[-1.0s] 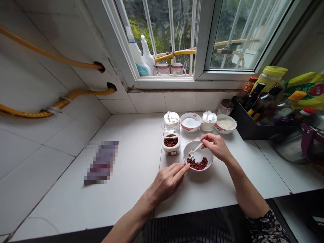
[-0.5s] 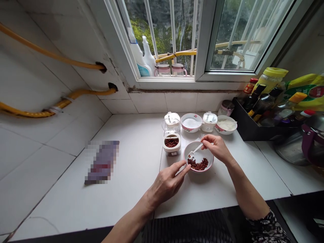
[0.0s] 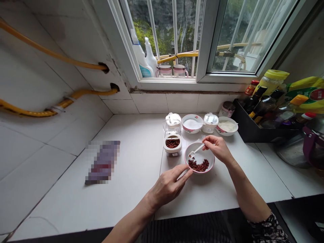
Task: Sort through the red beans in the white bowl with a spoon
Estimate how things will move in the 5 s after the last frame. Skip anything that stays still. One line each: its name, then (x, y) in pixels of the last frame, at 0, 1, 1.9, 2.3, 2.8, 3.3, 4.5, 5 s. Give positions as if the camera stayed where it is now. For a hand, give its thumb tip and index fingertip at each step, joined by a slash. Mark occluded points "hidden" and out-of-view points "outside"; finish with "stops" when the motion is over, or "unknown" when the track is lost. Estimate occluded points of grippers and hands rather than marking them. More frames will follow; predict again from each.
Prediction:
small white plastic spoon: (196, 151) (196, 147) (200, 149) (194, 153) (195, 158) (197, 152) (191, 138) (204, 156)
right hand: (204, 142)/(202, 143) (202, 138)/(202, 140) (206, 142)/(203, 145) (200, 145)/(198, 149) (199, 148)/(198, 151) (203, 143)/(202, 145) (202, 137)/(196, 139) (207, 149)/(203, 155)

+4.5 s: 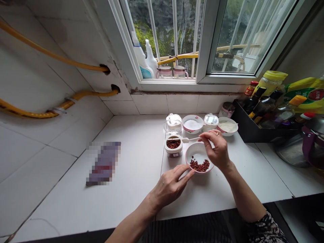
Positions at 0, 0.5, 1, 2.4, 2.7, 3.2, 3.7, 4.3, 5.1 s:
small white plastic spoon: (191, 139) (204, 157) (199, 153) (191, 141) (199, 151) (198, 149) (197, 150) (185, 138) (195, 151)
right hand: (203, 137)/(197, 139) (207, 149)/(204, 156) (204, 146)/(202, 150) (202, 138)/(198, 139) (205, 143)/(202, 146) (206, 142)/(203, 144) (204, 142)/(202, 144) (195, 137)/(191, 138) (202, 144)/(199, 147)

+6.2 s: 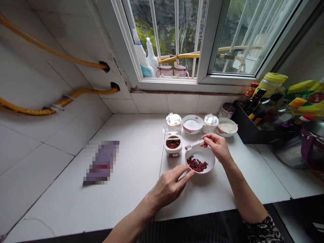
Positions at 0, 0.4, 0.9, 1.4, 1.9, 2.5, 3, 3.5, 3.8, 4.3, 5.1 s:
small white plastic spoon: (195, 144) (183, 141) (200, 150) (196, 150) (197, 147) (184, 141) (203, 151) (198, 151) (197, 151) (195, 154) (194, 157)
right hand: (202, 137)/(202, 139) (192, 141)/(187, 142) (207, 142)/(204, 144) (203, 142)/(200, 145) (202, 139)/(203, 141) (196, 142)/(189, 143) (209, 143)/(206, 147) (206, 143)/(203, 146) (205, 143)/(203, 146) (201, 146)/(200, 150) (200, 147)/(199, 151)

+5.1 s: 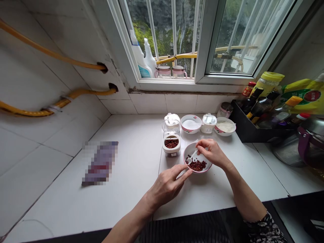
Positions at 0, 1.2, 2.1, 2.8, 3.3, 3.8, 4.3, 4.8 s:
small white plastic spoon: (192, 156) (179, 141) (196, 149) (182, 139) (199, 148) (195, 152) stops
right hand: (198, 146)/(197, 150) (187, 143)/(182, 145) (204, 142)/(202, 144) (193, 136)/(191, 136) (206, 140)/(203, 142) (201, 143)/(198, 146) (202, 142)/(200, 145) (201, 141)/(201, 143)

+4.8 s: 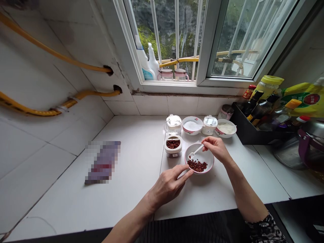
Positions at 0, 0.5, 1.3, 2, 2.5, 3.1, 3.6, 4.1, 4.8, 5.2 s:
small white plastic spoon: (196, 151) (183, 139) (198, 154) (194, 155) (196, 153) (195, 152) (187, 138) (196, 145) (194, 154) (195, 154)
right hand: (202, 142)/(202, 144) (192, 138)/(189, 139) (203, 146)/(201, 151) (199, 146)/(198, 150) (202, 144)/(201, 147) (201, 144)/(200, 145) (197, 134)/(195, 135) (204, 139)/(201, 140) (200, 146)/(198, 149) (200, 145)/(199, 147)

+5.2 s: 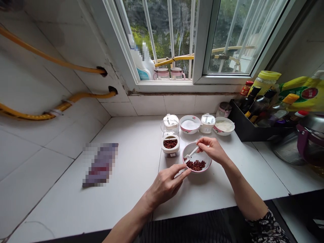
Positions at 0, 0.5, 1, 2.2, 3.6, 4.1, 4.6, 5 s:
small white plastic spoon: (192, 153) (193, 149) (178, 139) (194, 151) (198, 152) (195, 151) stops
right hand: (197, 144)/(197, 146) (199, 140)/(199, 141) (186, 139)/(183, 140) (199, 142)/(199, 145) (202, 144)/(201, 148) (202, 142)/(200, 145) (203, 142)/(200, 143) (200, 141)/(201, 142)

